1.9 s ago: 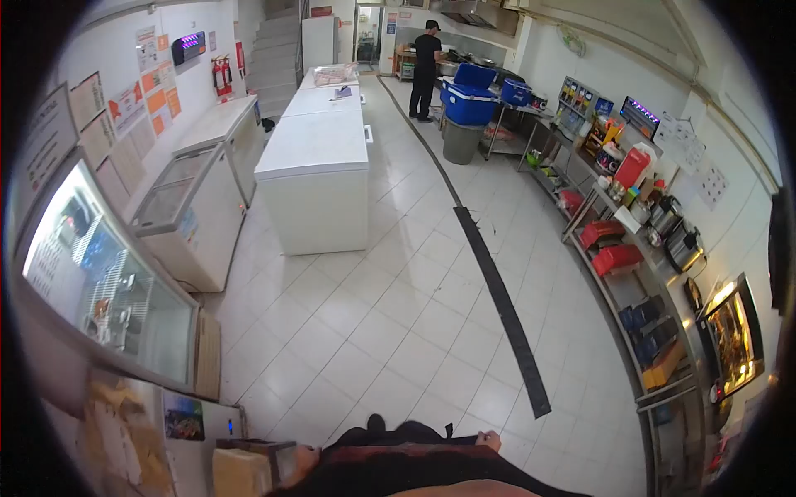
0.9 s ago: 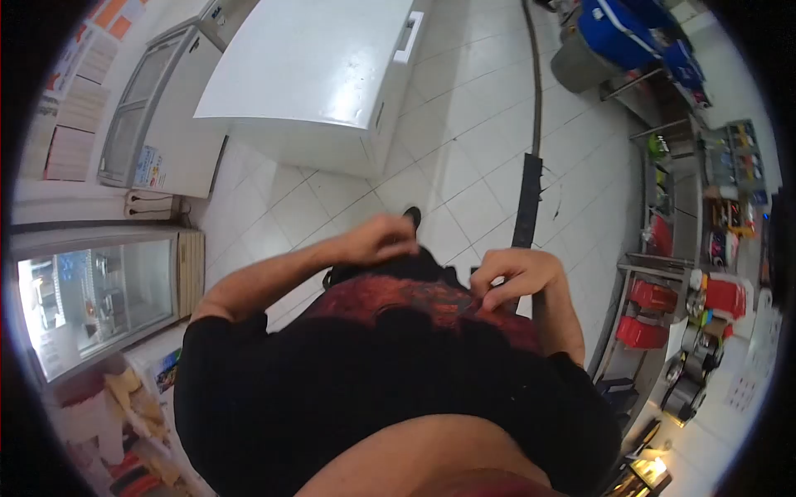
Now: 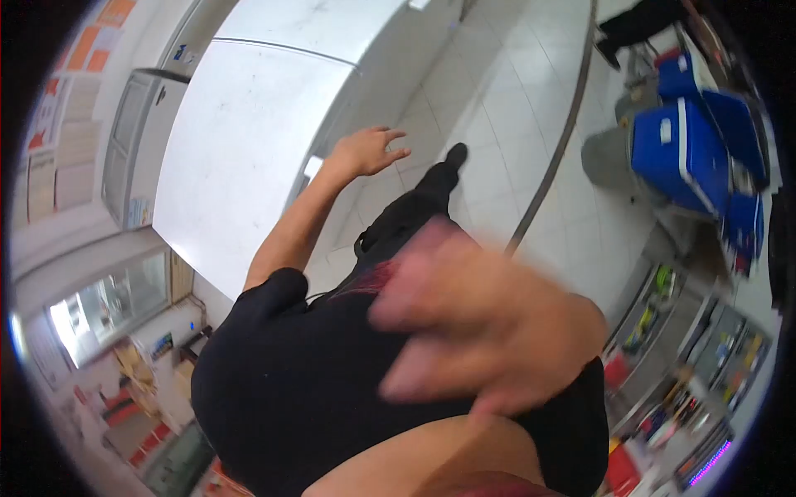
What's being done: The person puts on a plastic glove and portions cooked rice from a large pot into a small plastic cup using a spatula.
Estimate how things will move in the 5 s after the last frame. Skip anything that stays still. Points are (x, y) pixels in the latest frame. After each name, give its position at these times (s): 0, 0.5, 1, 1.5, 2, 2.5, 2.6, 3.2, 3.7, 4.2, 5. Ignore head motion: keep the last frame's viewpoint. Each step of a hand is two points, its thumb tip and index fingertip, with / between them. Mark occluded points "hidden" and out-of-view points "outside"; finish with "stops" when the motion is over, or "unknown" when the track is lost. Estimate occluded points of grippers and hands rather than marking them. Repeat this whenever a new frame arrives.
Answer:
left hand: (409, 159)/(404, 141) (542, 42)/(532, 42) outside unknown
right hand: (466, 256)/(446, 216) outside outside outside outside unknown

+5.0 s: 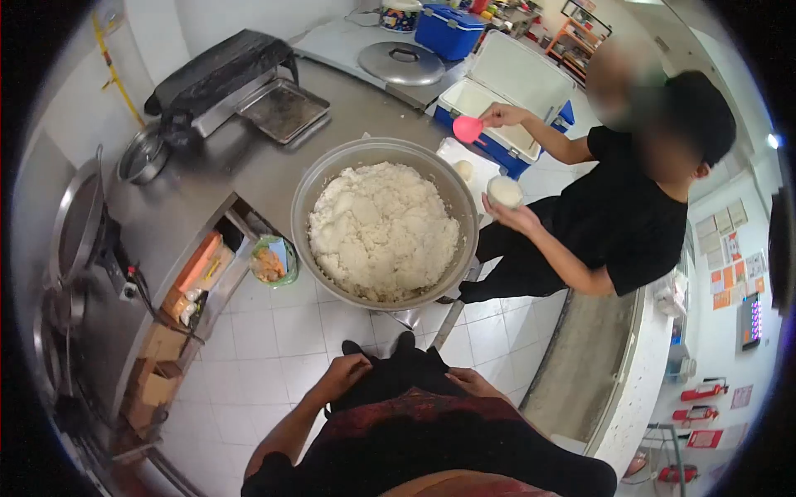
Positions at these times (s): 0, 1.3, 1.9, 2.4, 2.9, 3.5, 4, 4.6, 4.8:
pink rice spatula: (469, 128) (469, 128) (449, 206) (401, 177) (380, 243) (373, 194) (382, 162) (330, 226) (364, 233)
left hand: (370, 367)/(365, 367) (388, 378)/(382, 383) (424, 378)/(418, 378) (359, 316)/(353, 311) (351, 302)/(335, 299) (349, 304)/(346, 308) (292, 374)/(288, 367) (276, 428)/(288, 428) (266, 431)/(279, 431)
right hand: (447, 376)/(445, 379) (503, 295)/(502, 295) (434, 188)/(433, 189) (417, 177)/(414, 176) (404, 236)/(397, 233) (384, 192)/(389, 189) (403, 157)/(404, 154) (349, 208)/(347, 205) (384, 215)/(375, 216)

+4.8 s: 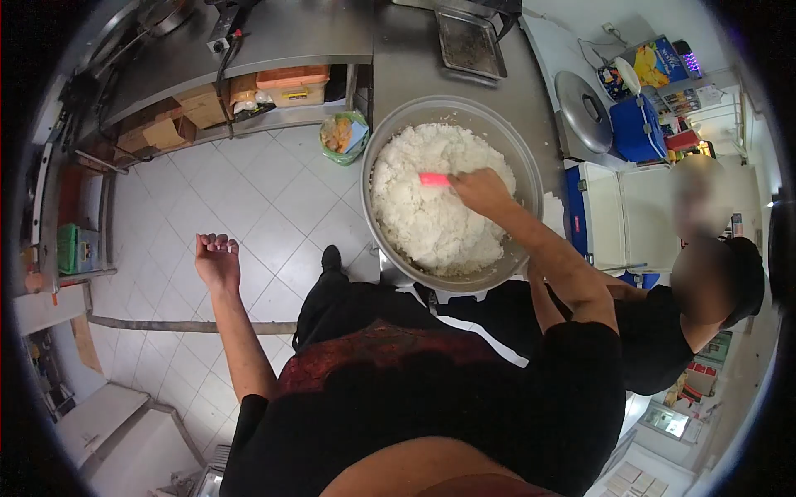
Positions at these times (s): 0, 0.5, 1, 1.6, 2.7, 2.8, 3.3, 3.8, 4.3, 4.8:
pink rice spatula: (435, 179) (392, 185) (442, 236) (439, 237) (501, 213) (486, 217) (476, 220) (463, 200) (492, 203) (500, 203)
left hand: (196, 234)/(204, 244) (196, 201)/(206, 214) (212, 203)/(219, 213) (296, 146)/(300, 162) (319, 176)/(330, 193) (339, 183)/(352, 200) (308, 236)/(322, 250) (275, 227)/(286, 239) (261, 214)/(270, 226) (356, 297)/(364, 304)
right hand: (463, 186)/(455, 179) (414, 189)/(415, 186) (475, 240)/(478, 237) (460, 248)/(461, 249) (513, 248)/(512, 244) (498, 241)/(496, 241) (497, 235)/(496, 235) (493, 207)/(493, 206) (503, 220)/(508, 225) (513, 224)/(512, 226)

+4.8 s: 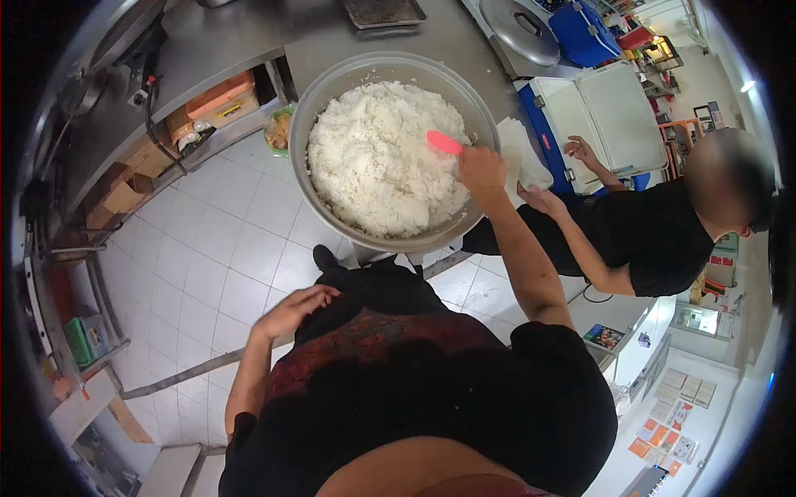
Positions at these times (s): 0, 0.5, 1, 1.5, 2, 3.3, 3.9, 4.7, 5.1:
pink rice spatula: (445, 143) (522, 142) (395, 226) (449, 124) (403, 169) (417, 154) (409, 171) (409, 156) (430, 150)
small white plastic cup: (536, 179) (470, 176) (397, 177) (282, 218) (257, 231) (390, 154) (380, 162) (326, 157) (349, 161)
left hand: (315, 289)/(329, 292) (345, 276)/(343, 280) (373, 192)/(419, 192) (269, 221)/(302, 199) (230, 243)/(259, 220) (375, 142)/(399, 148) (380, 142)/(407, 144) (308, 152)/(340, 145) (333, 153)/(359, 150)
right hand: (464, 160)/(465, 163) (520, 179)/(535, 177) (439, 226)/(442, 208) (469, 140)/(472, 131) (431, 173)/(434, 166) (442, 183)/(442, 174) (437, 193)/(431, 190) (422, 169)/(427, 167) (444, 171)/(443, 166)

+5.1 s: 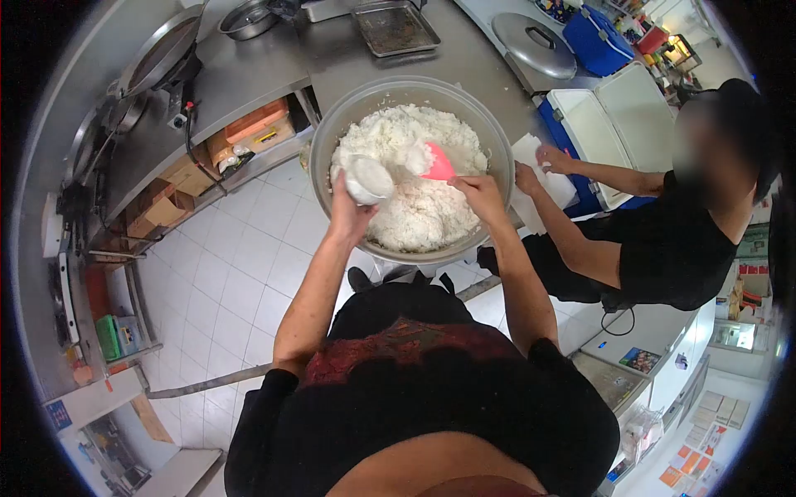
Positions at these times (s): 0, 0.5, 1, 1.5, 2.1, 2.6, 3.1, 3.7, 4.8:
pink rice spatula: (437, 164) (448, 152) (410, 171) (443, 192) (465, 190) (465, 190) (431, 175) (435, 162) (424, 181)
small white plastic cup: (368, 180) (408, 172) (398, 172) (382, 164) (548, 171) (431, 187) (321, 204) (313, 213) (344, 186)
left hand: (342, 169)/(368, 166) (387, 159)/(417, 159) (380, 155)/(408, 155) (363, 155)/(394, 150) (403, 185)/(388, 171) (425, 172)/(456, 175) (290, 201)/(323, 188) (283, 211)/(312, 199) (313, 178)/(340, 169)
right hand: (450, 183)/(451, 180) (467, 183)/(463, 180) (437, 196)/(434, 196) (455, 190)/(462, 174) (538, 170)/(555, 167) (478, 167)/(464, 154) (458, 184)/(458, 180) (454, 166)/(457, 170) (438, 183)/(439, 183)

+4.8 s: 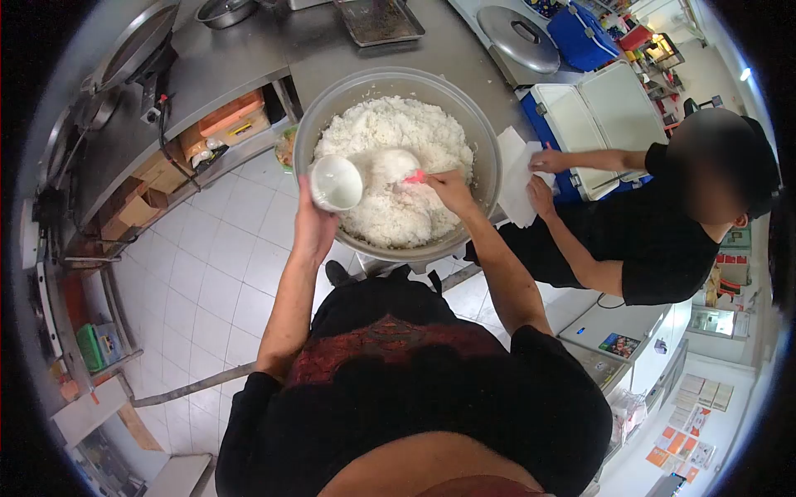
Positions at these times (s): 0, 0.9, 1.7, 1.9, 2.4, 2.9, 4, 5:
pink rice spatula: (412, 176) (414, 164) (435, 174) (440, 196) (457, 194) (457, 194) (442, 192) (441, 180)
small white plastic cup: (335, 184) (398, 157) (370, 154) (400, 162) (514, 179) (528, 168) (313, 214) (399, 194)
left hand: (302, 176)/(329, 165) (379, 139)/(406, 138) (352, 143)/(381, 140) (383, 152)/(414, 150) (454, 159)/(439, 138) (381, 193)/(373, 180) (282, 213)/(311, 197) (376, 178)/(391, 177)
right hand: (427, 178)/(428, 178) (438, 189)/(434, 186) (458, 193)/(456, 192) (461, 190)/(458, 181) (529, 181)/(513, 165) (520, 166)/(536, 161) (467, 201)/(467, 196) (463, 187)/(461, 182)

